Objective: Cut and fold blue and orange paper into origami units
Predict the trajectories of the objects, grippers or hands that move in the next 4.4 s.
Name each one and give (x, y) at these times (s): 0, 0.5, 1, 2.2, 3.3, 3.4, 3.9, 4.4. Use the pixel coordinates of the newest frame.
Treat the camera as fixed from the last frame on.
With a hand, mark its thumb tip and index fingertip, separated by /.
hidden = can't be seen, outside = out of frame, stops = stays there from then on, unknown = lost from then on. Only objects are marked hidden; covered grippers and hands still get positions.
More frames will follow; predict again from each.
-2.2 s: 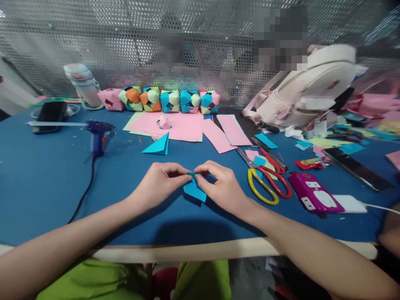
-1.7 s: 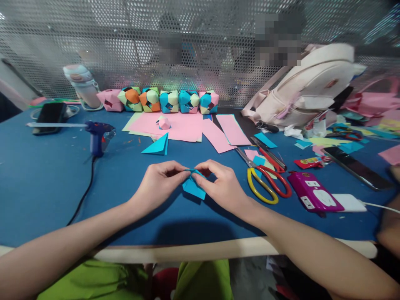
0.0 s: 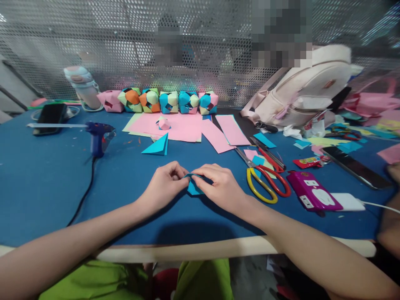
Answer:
small blue origami unit: (193, 186) (193, 180) (189, 173) (187, 178) (187, 176) (189, 177) (190, 180) (188, 182)
left hand: (190, 179)/(182, 182) (188, 177)/(186, 177) (189, 175)/(182, 176) (193, 175)/(187, 175) (192, 168)/(189, 174) (193, 168)/(191, 175) (194, 175)/(193, 174) (189, 180)/(189, 177)
right hand: (193, 177)/(189, 178) (193, 177)/(190, 178) (192, 177)/(195, 174) (198, 174)/(189, 173) (196, 174)/(190, 174) (195, 171)/(192, 170) (196, 172)/(194, 177) (194, 177)/(189, 179)

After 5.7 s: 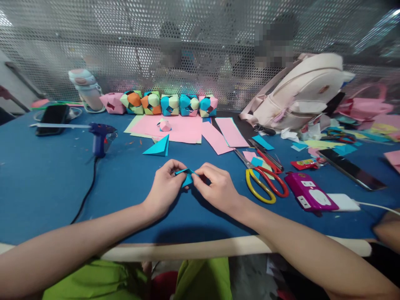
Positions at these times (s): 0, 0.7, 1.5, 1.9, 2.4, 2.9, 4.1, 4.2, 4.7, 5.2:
small blue origami unit: (187, 178) (189, 174) (189, 175) (194, 175) (191, 180) (192, 181) (193, 185) (193, 186) (190, 183) (193, 173)
left hand: (188, 176)/(186, 171) (191, 172)/(188, 171) (191, 171)/(185, 169) (195, 174)/(195, 173) (191, 179)/(190, 178) (192, 171)/(197, 176) (193, 174)/(194, 177) (194, 176)/(194, 179) (191, 172)/(193, 174) (187, 169)/(186, 171)
right hand: (194, 175)/(195, 181) (193, 176)/(199, 181) (194, 176)/(198, 182) (199, 170)/(197, 174) (197, 176)/(191, 175) (197, 176)/(194, 172) (195, 176)/(196, 179) (195, 177)/(195, 177) (193, 176)/(197, 184) (193, 175)/(200, 180)

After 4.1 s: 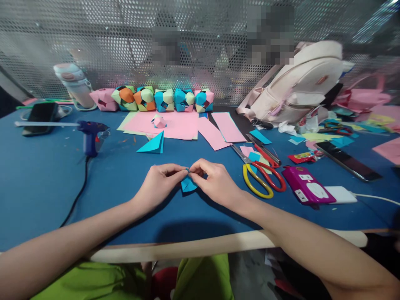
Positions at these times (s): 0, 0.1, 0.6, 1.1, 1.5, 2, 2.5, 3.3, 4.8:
small blue origami unit: (188, 183) (188, 184) (185, 181) (188, 171) (190, 173) (186, 172) (185, 174) (191, 180) (192, 179)
left hand: (188, 171)/(190, 174) (189, 173)/(190, 176) (186, 170)/(188, 171) (182, 167)/(181, 169) (187, 175)/(183, 173) (185, 168)/(185, 169) (186, 171)/(179, 173) (193, 178)/(189, 178) (197, 177)/(194, 178)

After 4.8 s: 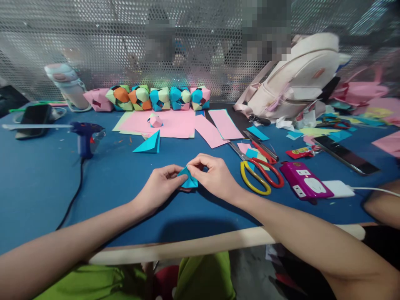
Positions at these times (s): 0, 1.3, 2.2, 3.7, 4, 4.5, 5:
small blue origami unit: (189, 178) (179, 171) (182, 172) (188, 180) (184, 177) (177, 183) (169, 178)
creased blue paper square: (149, 144) (149, 144) (149, 144) (149, 144) (149, 144) (149, 144) (180, 132)
left hand: (193, 176)/(190, 177) (176, 171)/(176, 170) (182, 171)/(178, 170) (187, 179)/(187, 178) (186, 179)/(188, 177) (178, 187)/(181, 183) (168, 186)/(173, 177)
right hand: (190, 168)/(188, 174) (186, 174)/(195, 180) (190, 160)/(199, 175) (189, 161)/(194, 172) (187, 163)/(193, 171) (165, 139)/(154, 126) (191, 136)/(188, 140)

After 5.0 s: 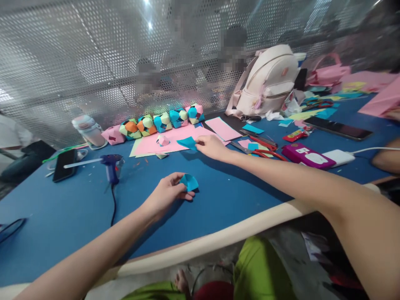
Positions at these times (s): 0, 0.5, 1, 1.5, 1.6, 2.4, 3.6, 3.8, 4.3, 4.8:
small blue origami unit: (189, 182) (186, 171) (179, 156) stops
creased blue paper square: (188, 143) (200, 143) (200, 144) (202, 165) (205, 162) (212, 170) (213, 176) (214, 179) (212, 183) (211, 185)
left hand: (191, 188)/(192, 180) (184, 176)/(188, 169) (178, 157)/(173, 148) (205, 172)/(204, 167) (205, 171)/(206, 166) (210, 177)/(211, 168) (199, 180)/(203, 176) (199, 180)/(204, 175) (197, 181)/(200, 184) (196, 184)/(197, 187)
right hand: (197, 145)/(196, 149) (209, 147)/(208, 150) (210, 148)/(211, 152) (207, 169)/(208, 165) (208, 163)/(211, 167) (214, 170)/(211, 166) (214, 173)/(205, 163) (215, 173)/(208, 172) (215, 182)/(210, 185) (220, 184)/(217, 189)

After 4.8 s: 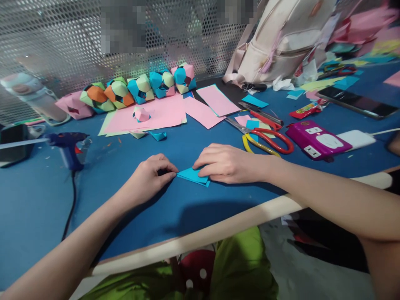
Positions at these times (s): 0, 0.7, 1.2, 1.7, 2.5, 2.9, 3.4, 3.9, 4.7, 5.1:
creased blue paper square: (194, 176) (195, 177) (195, 177) (196, 175) (198, 174) (197, 174) (197, 172) (197, 171) stops
left hand: (177, 173)/(179, 176) (175, 175)/(180, 176) (177, 175)/(182, 174) (178, 174)/(181, 175) (179, 173)/(181, 174) (180, 173)/(181, 174) (180, 173)/(181, 173) (180, 173)/(181, 174) (179, 171)/(180, 173) (183, 174)/(191, 169)
right hand: (206, 174)/(203, 178) (207, 177)/(206, 181) (208, 176)/(206, 181) (209, 177)/(209, 181) (210, 177)/(218, 181) (209, 179)/(217, 182) (211, 173)/(216, 179) (212, 172)/(219, 178) (212, 173)/(220, 179) (219, 179)/(223, 183)

